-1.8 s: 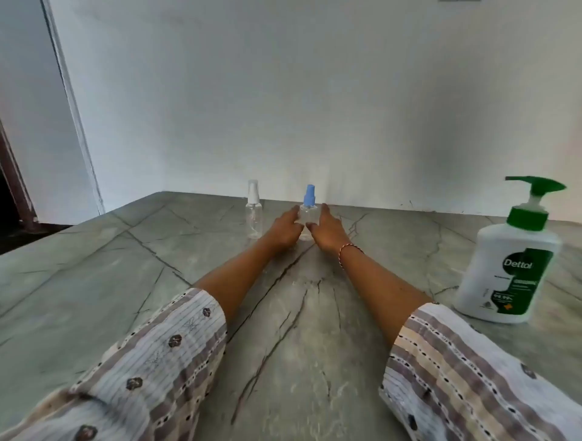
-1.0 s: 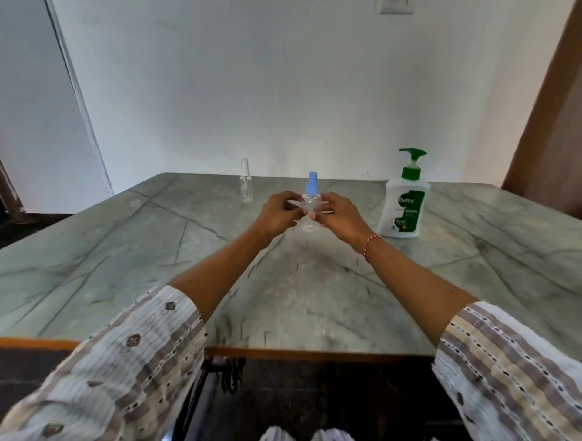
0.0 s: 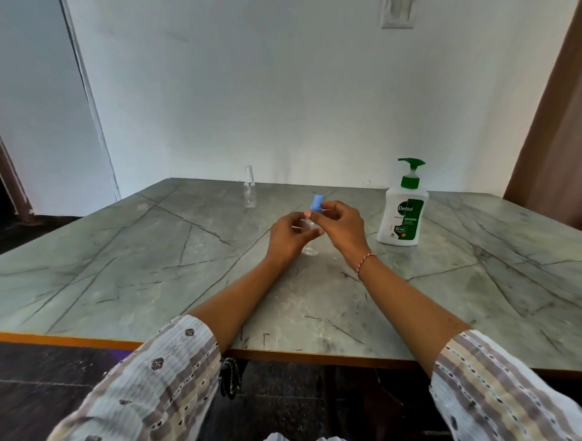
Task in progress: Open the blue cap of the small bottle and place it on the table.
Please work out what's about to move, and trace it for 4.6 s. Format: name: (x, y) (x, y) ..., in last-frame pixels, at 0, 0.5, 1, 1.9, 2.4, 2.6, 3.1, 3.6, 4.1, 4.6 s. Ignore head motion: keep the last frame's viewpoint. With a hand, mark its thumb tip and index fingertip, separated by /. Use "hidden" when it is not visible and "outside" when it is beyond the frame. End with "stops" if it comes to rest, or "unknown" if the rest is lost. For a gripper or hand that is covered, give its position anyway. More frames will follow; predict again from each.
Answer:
small clear plastic bottle: (312, 235) (306, 235) (305, 233) (300, 231) (300, 231) (300, 231) (298, 231) (296, 228) (292, 227) (297, 228)
blue spray cap with tube: (316, 204) (311, 202) (308, 201) (302, 201) (302, 199) (302, 198) (301, 198) (338, 180) (318, 226) (319, 232)
left hand: (322, 228)/(314, 218) (314, 227)/(309, 214) (314, 228)/(311, 216) (310, 226)/(305, 214) (310, 225)/(302, 214) (311, 225)/(302, 213) (308, 224)/(299, 212) (305, 225)/(301, 213) (301, 224)/(298, 212) (306, 223)/(303, 210)
right hand: (307, 210)/(317, 206) (302, 205)/(306, 212) (295, 208)/(307, 207) (303, 209)/(299, 203) (294, 205)/(299, 196) (298, 204)/(300, 196) (295, 203)/(304, 189) (333, 185)/(341, 174) (313, 229)/(317, 222) (326, 211)/(320, 211)

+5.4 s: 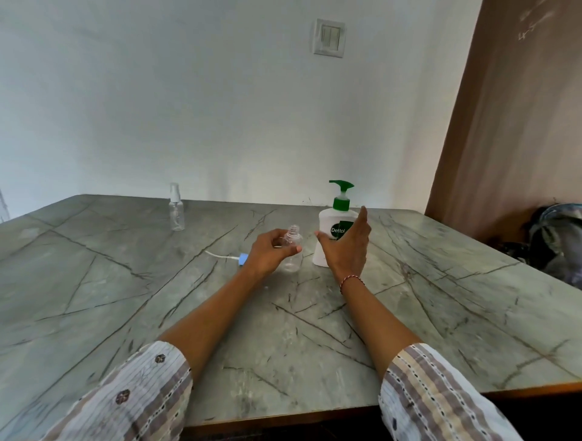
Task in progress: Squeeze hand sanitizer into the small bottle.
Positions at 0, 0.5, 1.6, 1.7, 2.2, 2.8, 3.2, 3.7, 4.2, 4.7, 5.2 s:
small clear plastic bottle: (291, 251) (272, 254) (279, 208) (280, 210) (281, 210) (280, 211) (280, 211) (280, 212) (277, 212) (272, 209) (272, 210)
white Dettol bottle with green pump: (336, 235) (314, 240) (297, 244) stops
left hand: (300, 246)/(290, 232) (282, 246)/(273, 233) (273, 190)/(285, 195) (272, 192)/(286, 197) (271, 191)/(287, 196) (269, 192)/(285, 198) (271, 192)/(285, 197) (269, 194)/(283, 200) (268, 193)/(282, 199) (271, 185)/(280, 200) (272, 186)/(281, 201)
right hand: (316, 232)/(362, 208) (297, 241)/(328, 208) (316, 179)/(294, 199) (316, 180)/(294, 199) (309, 185)/(299, 195) (308, 187)/(301, 197) (314, 181)/(304, 191) (312, 185)/(308, 189) (313, 176)/(294, 197) (306, 185)/(297, 196) (308, 180)/(296, 199)

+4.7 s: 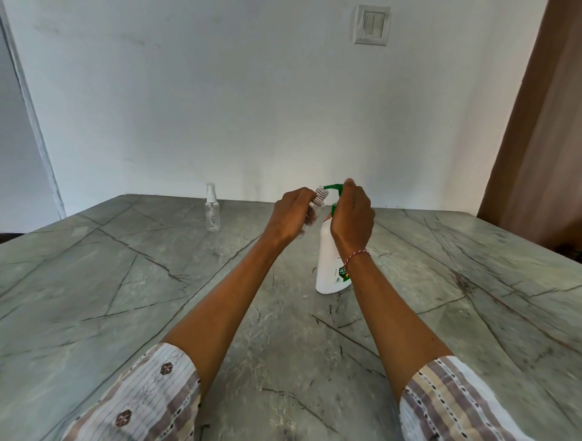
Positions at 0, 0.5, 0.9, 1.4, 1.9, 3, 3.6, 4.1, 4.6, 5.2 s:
left hand: (311, 185)/(321, 201) (312, 186)/(321, 202) (307, 189)/(318, 202) (307, 187)/(320, 200) (306, 189)/(319, 199) (300, 192)/(319, 202) (303, 188)/(313, 195) (311, 184)/(318, 196) (300, 180)/(316, 194) (301, 182)/(317, 198)

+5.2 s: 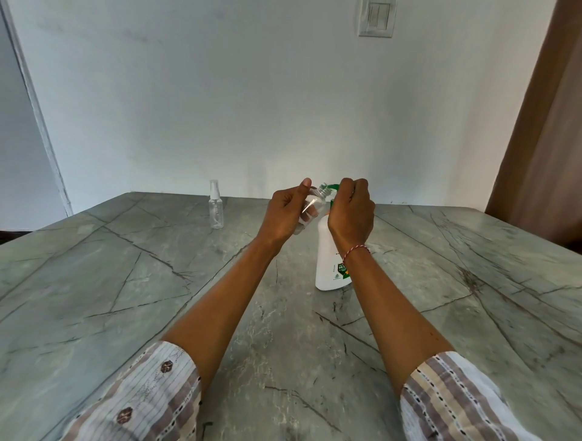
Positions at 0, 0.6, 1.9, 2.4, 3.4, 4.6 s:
right hand: (351, 185)/(345, 195) (353, 184)/(344, 195) (350, 179)/(343, 192) (348, 174)/(341, 191) (351, 184)/(344, 194) (353, 173)/(335, 193)

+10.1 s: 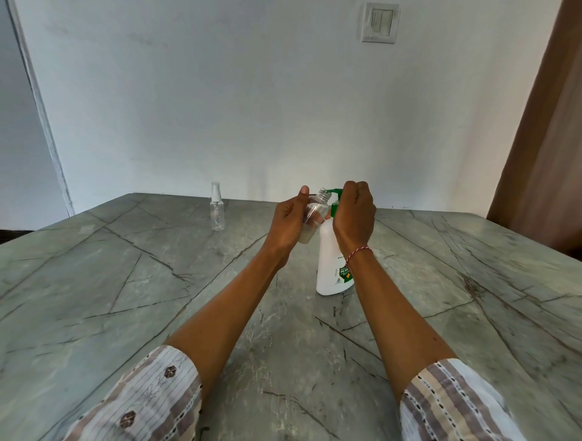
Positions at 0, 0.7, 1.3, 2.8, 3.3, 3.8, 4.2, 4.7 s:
right hand: (354, 185)/(346, 195) (353, 186)/(346, 195) (353, 187)/(344, 198) (324, 209)/(348, 179) (334, 212)/(341, 186) (331, 210)/(339, 186) (330, 210)/(347, 178) (303, 234)/(340, 180)

